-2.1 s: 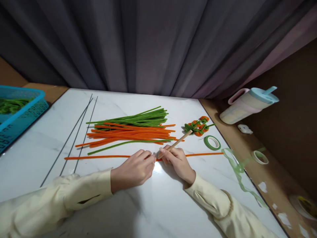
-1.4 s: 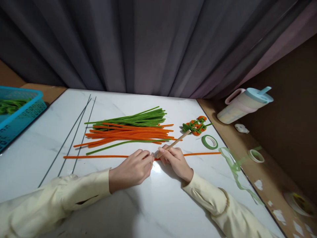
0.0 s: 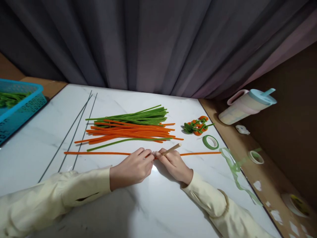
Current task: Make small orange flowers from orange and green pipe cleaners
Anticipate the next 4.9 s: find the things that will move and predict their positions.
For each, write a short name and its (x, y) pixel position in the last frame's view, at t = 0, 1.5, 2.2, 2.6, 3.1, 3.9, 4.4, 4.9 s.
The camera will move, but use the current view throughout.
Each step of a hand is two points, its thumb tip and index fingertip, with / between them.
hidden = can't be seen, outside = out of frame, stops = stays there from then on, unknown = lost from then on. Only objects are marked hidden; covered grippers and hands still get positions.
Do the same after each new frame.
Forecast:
wooden stick: (168, 151) (175, 148) (160, 147) (175, 143) (177, 136) (174, 138) (174, 150) (166, 163)
left hand: (153, 163)/(151, 162) (152, 162)/(151, 160) (151, 164)/(149, 162) (150, 163)/(153, 158) (152, 157)/(148, 161) (153, 158)/(147, 161) (151, 156)/(147, 162) (149, 156)/(146, 162)
right hand: (157, 153)/(157, 162) (158, 151)/(156, 160) (152, 152)/(153, 160) (161, 145)/(162, 153) (164, 137)/(165, 144) (163, 141)/(164, 148) (158, 154)/(157, 163) (152, 160)/(160, 169)

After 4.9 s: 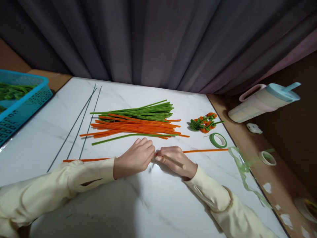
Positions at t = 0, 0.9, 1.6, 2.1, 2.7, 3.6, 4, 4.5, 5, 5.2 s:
wooden stick: (171, 160) (179, 148) (167, 154) (175, 140) (172, 142) (174, 142) (173, 143) (173, 142) (173, 144) (172, 147)
right hand: (157, 157)/(164, 166) (163, 151)/(164, 161) (155, 156)/(163, 165) (162, 146)/(164, 157) (160, 148)/(162, 158) (160, 149)/(162, 159) (160, 151)/(161, 160) (160, 149)/(161, 158) (160, 151)/(161, 160) (159, 153)/(161, 161)

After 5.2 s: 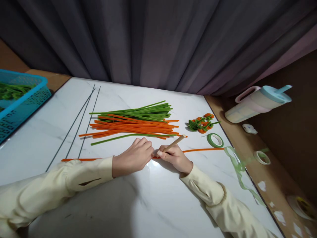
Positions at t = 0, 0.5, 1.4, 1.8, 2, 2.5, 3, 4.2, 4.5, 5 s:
wooden stick: (170, 146) (181, 134) (211, 161) (233, 176) (237, 175) (239, 177) (245, 180) (201, 148) (172, 144) (170, 149)
long orange pipe cleaner: (155, 157) (156, 156) (190, 130) (195, 151) (193, 148) (194, 155) (202, 160) (153, 158) stops
left hand: (150, 153)/(147, 156) (154, 152)/(148, 158) (198, 144)/(181, 150) (184, 150)/(174, 162) (182, 147)/(172, 159) (206, 166)/(190, 166) (207, 166)/(182, 174) (150, 159)/(150, 162) (148, 159)/(146, 164) (148, 160)/(144, 165)
right hand: (158, 152)/(159, 161) (169, 137)/(165, 148) (188, 145)/(191, 157) (205, 161)/(197, 157) (210, 161)/(197, 158) (215, 164)/(196, 162) (222, 169)/(195, 167) (180, 143)/(177, 157) (156, 149)/(161, 153) (156, 151)/(158, 159)

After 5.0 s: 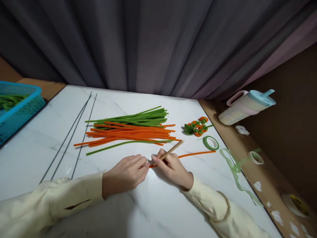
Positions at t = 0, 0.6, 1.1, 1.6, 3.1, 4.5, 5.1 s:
wooden stick: (167, 154) (170, 150) (169, 150) (166, 171) (165, 167) (169, 158) (169, 165)
left hand: (146, 167)/(142, 172) (146, 169)/(149, 170) (145, 171)/(150, 172) (145, 171)/(142, 178) (145, 174)/(141, 178) (145, 172)/(142, 174) (145, 171)/(141, 175)
right hand: (154, 157)/(156, 166) (155, 156)/(160, 165) (153, 157)/(159, 164) (153, 169)/(160, 176) (150, 166)/(158, 174) (152, 160)/(156, 171) (149, 160)/(153, 174)

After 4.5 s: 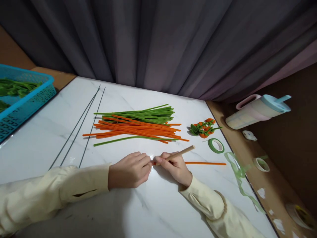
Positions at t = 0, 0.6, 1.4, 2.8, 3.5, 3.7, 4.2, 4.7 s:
wooden stick: (174, 156) (175, 163) (174, 152) (168, 164) (178, 145) (177, 146) (175, 157) (173, 171)
right hand: (157, 156)/(160, 168) (155, 156)/(157, 170) (158, 146)/(158, 164) (151, 156)/(160, 169) (164, 138)/(162, 158) (164, 140)/(162, 158) (155, 153)/(156, 170) (153, 161)/(161, 176)

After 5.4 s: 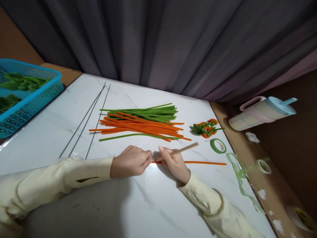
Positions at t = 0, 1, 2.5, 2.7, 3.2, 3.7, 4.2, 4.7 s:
wooden stick: (177, 152) (177, 156) (176, 152) (176, 158) (177, 150) (176, 161) (175, 159) (177, 150)
right hand: (159, 148)/(160, 164) (159, 150)/(160, 167) (159, 147)/(158, 164) (157, 152)/(158, 166) (160, 146)/(161, 163) (157, 155)/(158, 170) (156, 154)/(157, 168) (160, 145)/(160, 163)

